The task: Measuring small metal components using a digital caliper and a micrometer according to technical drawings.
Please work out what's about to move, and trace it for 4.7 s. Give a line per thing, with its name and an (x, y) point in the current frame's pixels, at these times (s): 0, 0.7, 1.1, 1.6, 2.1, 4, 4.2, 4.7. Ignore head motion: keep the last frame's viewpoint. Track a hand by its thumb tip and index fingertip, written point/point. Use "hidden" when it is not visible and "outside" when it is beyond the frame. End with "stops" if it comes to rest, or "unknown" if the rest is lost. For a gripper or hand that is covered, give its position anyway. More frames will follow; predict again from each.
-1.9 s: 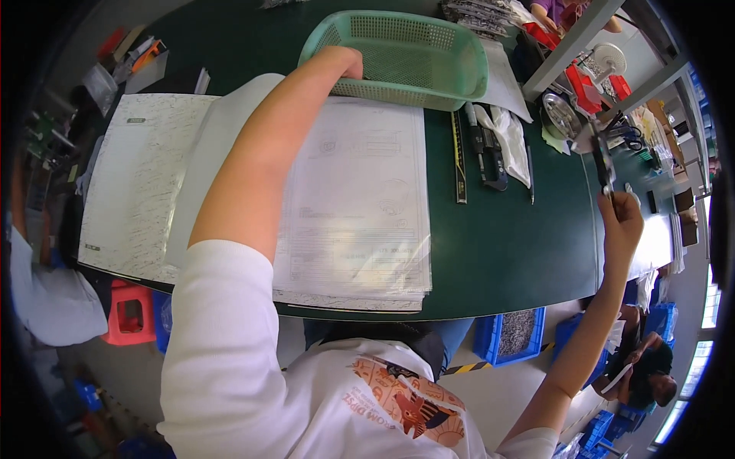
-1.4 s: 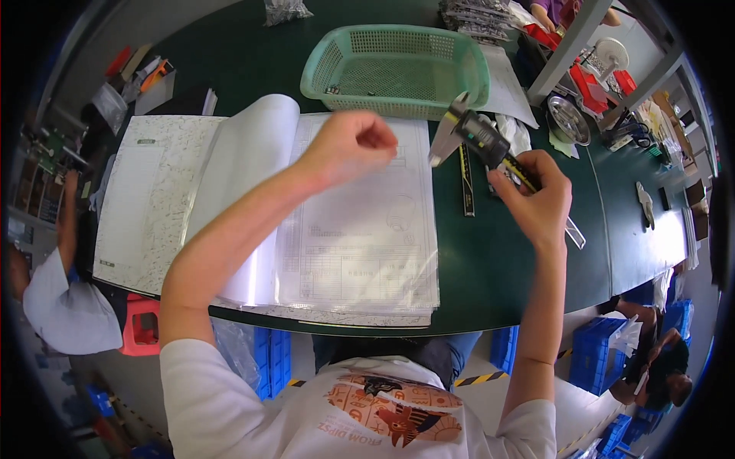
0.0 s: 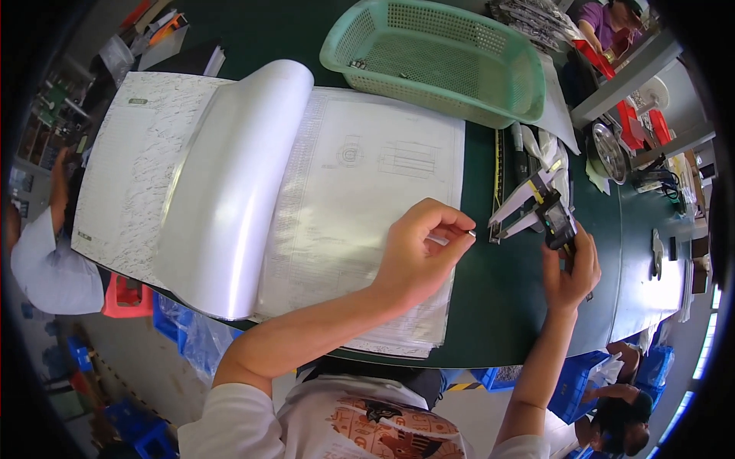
digital caliper: (555, 218) (535, 227) (533, 227) (523, 228) (529, 216) (521, 217) (520, 217) (495, 245)
small cylindrical metal part: (471, 233) (469, 234) (469, 233) (468, 234) (465, 231) (469, 239) (468, 239) (443, 204)
left hand: (468, 238)/(466, 225) (467, 244)/(466, 229) (467, 243)/(466, 228) (469, 236)/(465, 225) (464, 238)/(460, 224) (468, 248)/(465, 233) (468, 246)/(464, 233) (439, 210)/(438, 195)
right hand: (550, 239)/(572, 217) (539, 249)/(566, 210) (538, 249)/(564, 208) (529, 250)/(554, 211) (528, 246)/(550, 217) (523, 247)/(544, 237) (523, 248)/(542, 235) (509, 267)/(528, 236)

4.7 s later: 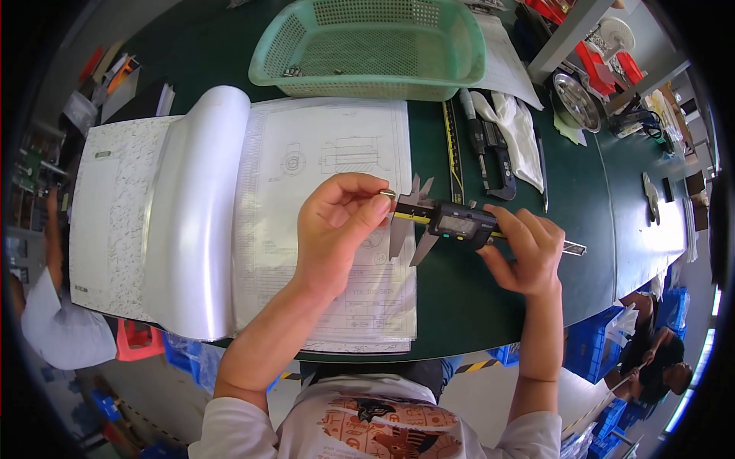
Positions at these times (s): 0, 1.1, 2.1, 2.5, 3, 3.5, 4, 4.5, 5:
digital caliper: (459, 225) (456, 237) (456, 237) (459, 234) (455, 232) (452, 239) (453, 239) (498, 201) (488, 209)
small cylindrical metal part: (387, 194) (402, 216) (403, 218) (387, 202) (394, 208) (398, 218) (401, 220) (422, 234) (421, 234)
left hand: (383, 201)/(382, 186) (396, 228)/(395, 217) (399, 231)/(397, 220) (384, 217)/(383, 202) (388, 219)/(388, 204) (392, 230)/(394, 218) (395, 232)/(396, 219) (418, 241)/(416, 216) (420, 240)/(412, 198)
right hand: (480, 245)/(495, 209) (477, 250)/(507, 230) (478, 249)/(504, 229) (483, 249)/(501, 223) (482, 249)/(498, 219) (475, 251)/(503, 231) (479, 251)/(505, 229) (500, 226)/(526, 193) (502, 235)/(512, 195)

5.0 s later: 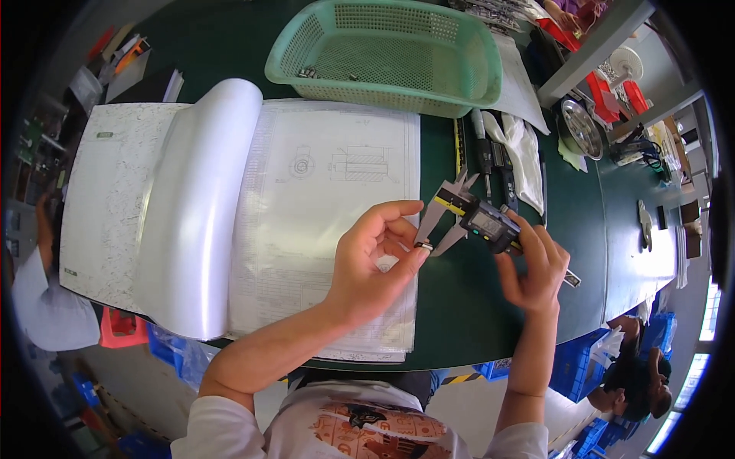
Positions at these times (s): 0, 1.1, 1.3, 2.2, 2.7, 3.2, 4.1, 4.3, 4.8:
digital caliper: (489, 225) (473, 234) (474, 232) (460, 228) (453, 228) (460, 229) (486, 226) (525, 203) (528, 206)
left hand: (423, 251)/(418, 209) (418, 246)/(403, 197) (418, 245)/(404, 197) (414, 244)/(400, 194) (411, 252)/(410, 213) (416, 244)/(412, 236) (429, 248)/(421, 240) (430, 250)/(425, 240) (427, 250)/(431, 235)
right hand: (501, 251)/(514, 213) (482, 255)/(494, 221) (483, 253)/(494, 219) (477, 252)/(496, 228) (476, 254)/(498, 236) (479, 254)/(494, 227) (495, 248)/(506, 219) (522, 232)/(538, 207) (524, 235)/(540, 212)

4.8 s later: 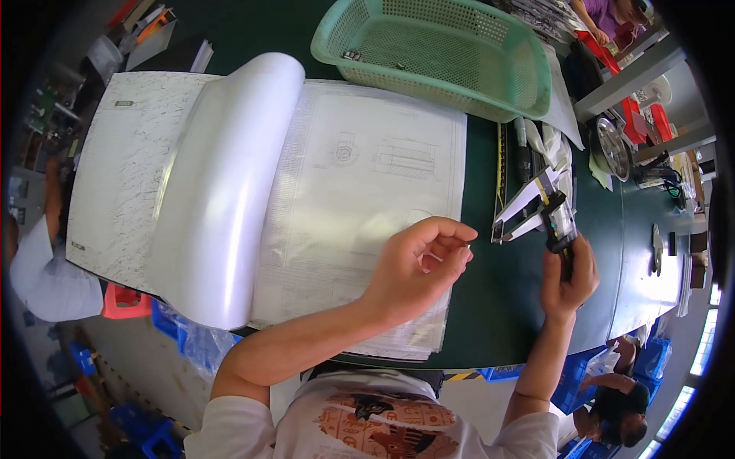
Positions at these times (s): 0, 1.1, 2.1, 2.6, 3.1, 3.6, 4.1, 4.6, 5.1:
digital caliper: (559, 221) (566, 226) (621, 215) (595, 202) (595, 194) (602, 202) (600, 283) stops
small cylindrical metal part: (467, 246) (476, 248) (457, 242) (464, 244) (473, 250) (464, 242) (466, 246) (485, 248) (495, 247)
white glove: (556, 151) (556, 151) (556, 151) (556, 151) (556, 151) (556, 151) (599, 165) (592, 209) (592, 209)
digital micrometer: hidden hidden hidden hidden hidden hidden (561, 152) (546, 147) (562, 145)
left hand: (465, 255)/(470, 239) (473, 256)/(479, 243) (452, 244)/(458, 234) (459, 243)/(465, 234) (469, 249)/(475, 244) (460, 240)/(466, 236) (460, 243)/(467, 239) (478, 243)/(485, 239) (486, 248)/(490, 244)
right hand: (552, 249)/(569, 229) (558, 246)/(574, 228) (609, 227)/(607, 251) (593, 224)/(600, 228) (596, 217)/(600, 216) (590, 209)/(595, 203) (625, 168)/(626, 164) (543, 134)/(558, 145) (561, 122)/(565, 129)

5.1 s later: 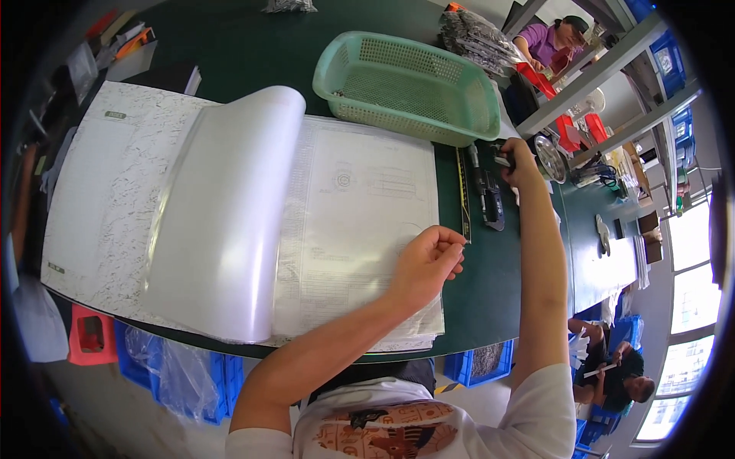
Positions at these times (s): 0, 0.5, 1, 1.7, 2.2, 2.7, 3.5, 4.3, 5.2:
small cylindrical metal part: (465, 243) (455, 228) (428, 205) (440, 240) (445, 266) (445, 272) (445, 271) (445, 271) (439, 259)
digital micrometer: (505, 160) (538, 211) (452, 238) (520, 234) (510, 239) (501, 244) (499, 245) (499, 246) (491, 243)
left hand: (458, 245)/(461, 243) (451, 231)/(454, 226) (418, 207)/(423, 199) (430, 233)/(440, 233) (440, 257)/(440, 255) (441, 263)/(440, 263) (443, 261)/(439, 262) (441, 260)/(441, 261) (435, 253)/(437, 247)
right hand: (501, 142)/(505, 148) (562, 203)/(533, 196) (479, 208)/(443, 220) (516, 225)/(490, 216) (513, 210)/(486, 224) (511, 209)/(474, 224) (514, 213)/(475, 225) (515, 214)/(475, 227) (508, 210)/(472, 224)

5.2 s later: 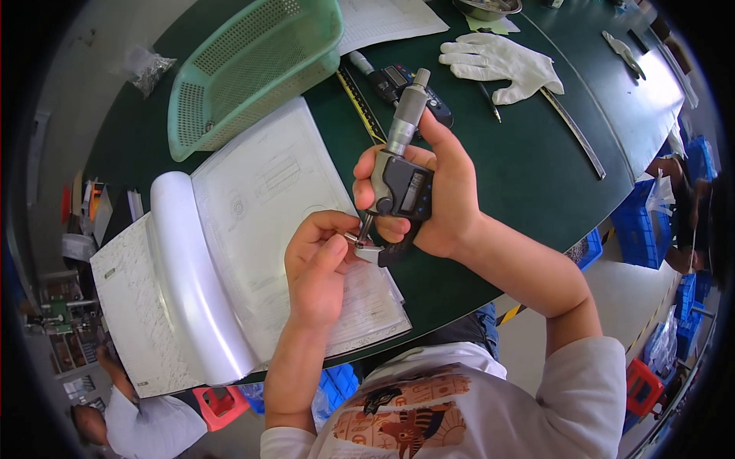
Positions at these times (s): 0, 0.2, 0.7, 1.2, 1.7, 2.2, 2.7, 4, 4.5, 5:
small cylindrical metal part: (353, 239) (352, 234) (358, 230) (372, 228) (362, 226) (352, 224) (371, 228) (352, 239) (347, 237) (349, 230)
left hand: (335, 240)/(350, 220) (339, 236)/(350, 220) (344, 228)/(355, 219) (361, 229)/(368, 222) unknown
right hand: (427, 108)/(367, 172) (428, 108)/(361, 164) (423, 155)/(359, 145) (426, 129)/(377, 159) (438, 115)/(383, 158) (440, 106)/(352, 147) (436, 111)/(377, 155) (425, 114)/(362, 173) (415, 118)/(359, 175) (421, 113)/(363, 168)

